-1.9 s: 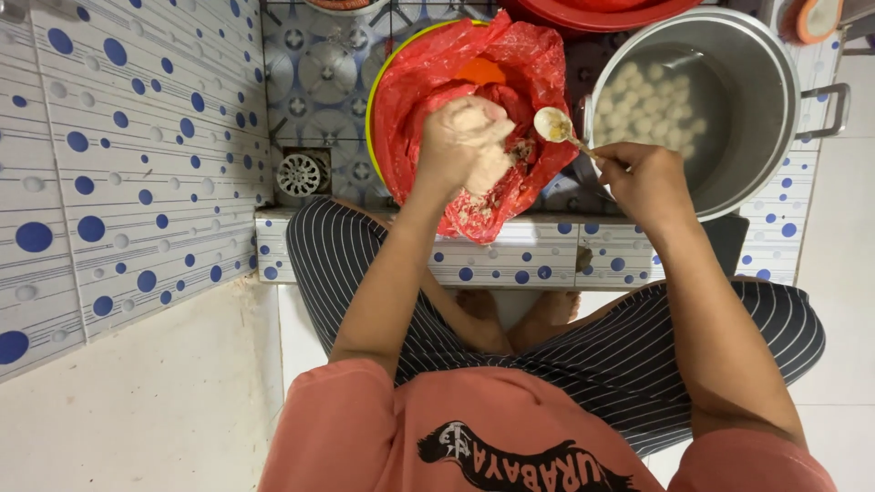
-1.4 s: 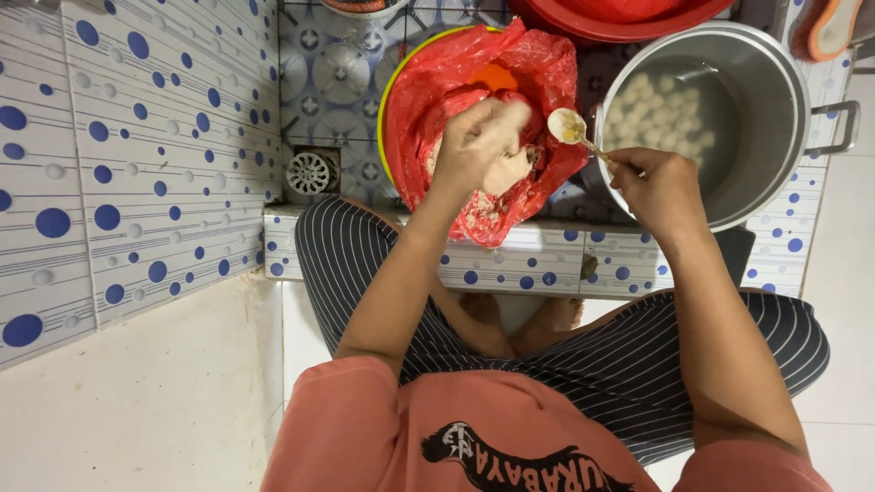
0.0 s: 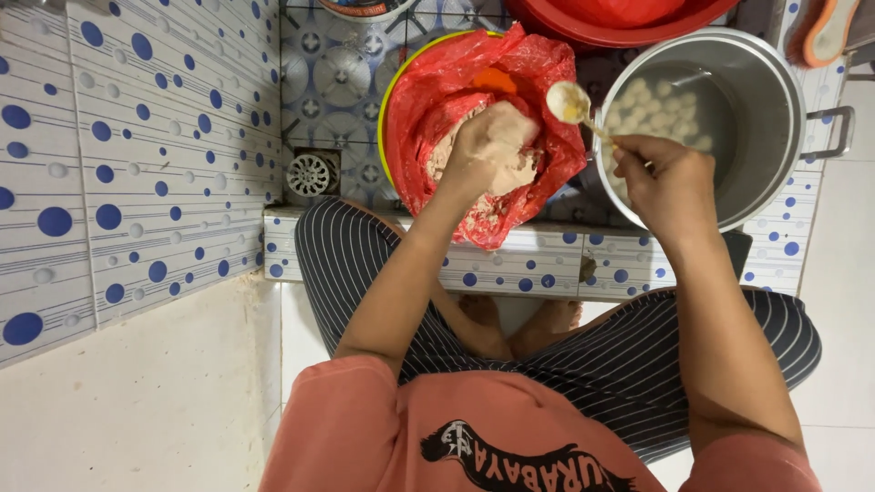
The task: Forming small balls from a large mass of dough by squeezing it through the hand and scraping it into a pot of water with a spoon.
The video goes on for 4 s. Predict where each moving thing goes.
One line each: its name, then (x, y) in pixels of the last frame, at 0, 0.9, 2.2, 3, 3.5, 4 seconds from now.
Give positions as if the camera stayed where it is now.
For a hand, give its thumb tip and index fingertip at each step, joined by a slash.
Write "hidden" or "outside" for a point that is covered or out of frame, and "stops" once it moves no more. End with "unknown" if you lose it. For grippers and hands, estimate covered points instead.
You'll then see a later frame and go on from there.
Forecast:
metal spoon: (582, 118) (536, 133) (606, 135) (667, 141) (730, 259) (827, 332)
lump of beige dough: (503, 150) (504, 156) (509, 154) (471, 155) (466, 182) (474, 178)
left hand: (529, 135)/(524, 124) (534, 143)/(525, 145) (533, 127)/(508, 133) (469, 151)/(478, 132) (455, 126)/(465, 121) (486, 162)/(485, 143)
right hand: (626, 155)/(616, 143) (582, 173)/(568, 162) (653, 174)/(640, 169) (695, 214)/(705, 185) (740, 330)/(734, 300) (823, 393)/(821, 377)

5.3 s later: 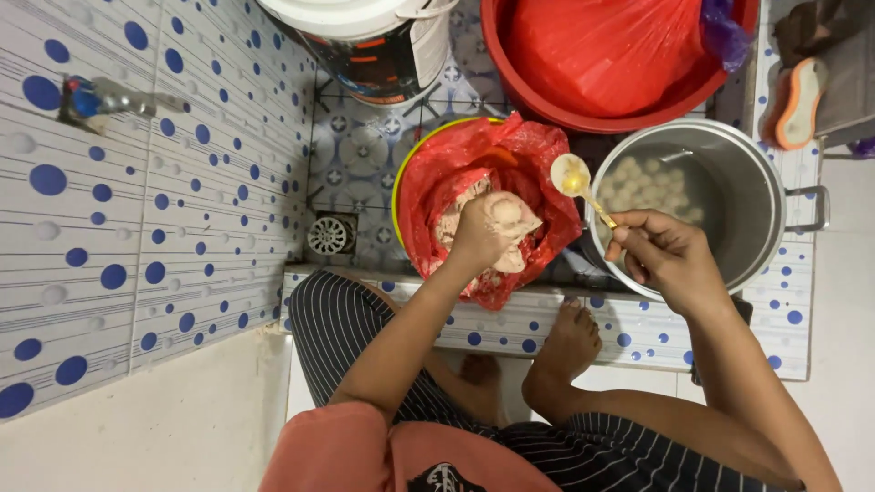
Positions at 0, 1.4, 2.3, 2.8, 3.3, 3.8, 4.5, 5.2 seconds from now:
metal spoon: (584, 191) (540, 218) (657, 187) (548, 245) (632, 212) (629, 209) (670, 209) (667, 197)
lump of beige dough: (506, 228) (495, 226) (500, 218) (502, 207) (489, 216) (493, 213) stops
small dough ball: (506, 212) (524, 213) hidden hidden hidden hidden hidden hidden
left hand: (533, 229)/(528, 218) (531, 228)/(530, 223) (522, 210)/(511, 211) (545, 225)/(539, 205) (498, 205)/(487, 200) (499, 208)/(497, 198) (493, 197)/(495, 200) (494, 196)/(505, 191)
right hand: (619, 231)/(606, 227) (570, 245)/(563, 235) (673, 225)/(671, 213) (567, 261)/(559, 254) (661, 239)/(658, 230) (660, 240)/(655, 233) (691, 238)/(692, 238) (693, 230)/(685, 222)

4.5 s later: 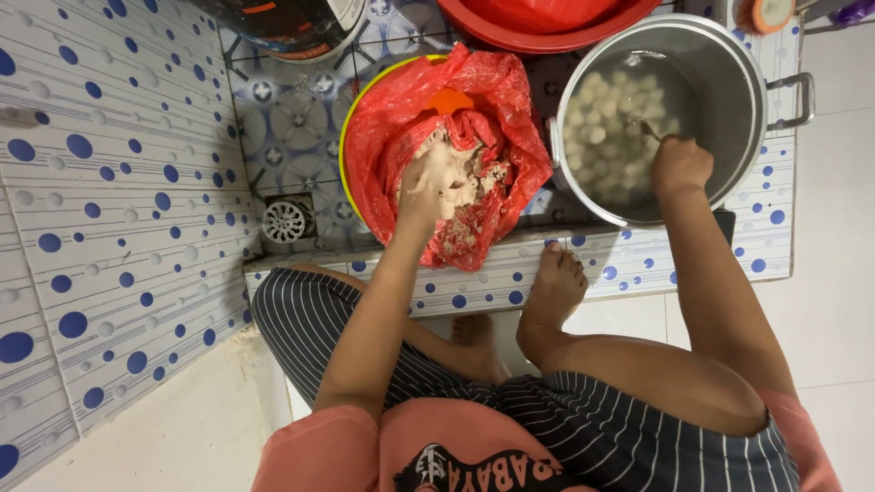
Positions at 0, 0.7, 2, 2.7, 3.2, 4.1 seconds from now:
metal spoon: (645, 128) (642, 118) (610, 108) (487, 157) (477, 179) (634, 115)
lump of beige dough: (447, 172) (446, 176) (452, 186) (460, 190) (448, 189) (443, 180)
small dough ball: hidden hidden (445, 167) (460, 171) (462, 175) hidden
left hand: (447, 161)/(451, 164) (448, 162)/(460, 152) (475, 184)/(467, 168) (493, 186)/(478, 166) (478, 181)/(466, 163) (456, 180)/(439, 187)
right hand: (671, 157)/(671, 157) (672, 152)/(663, 144) (639, 145)/(636, 134) (559, 192)/(524, 176) (517, 203)/(503, 195) (647, 143)/(647, 139)

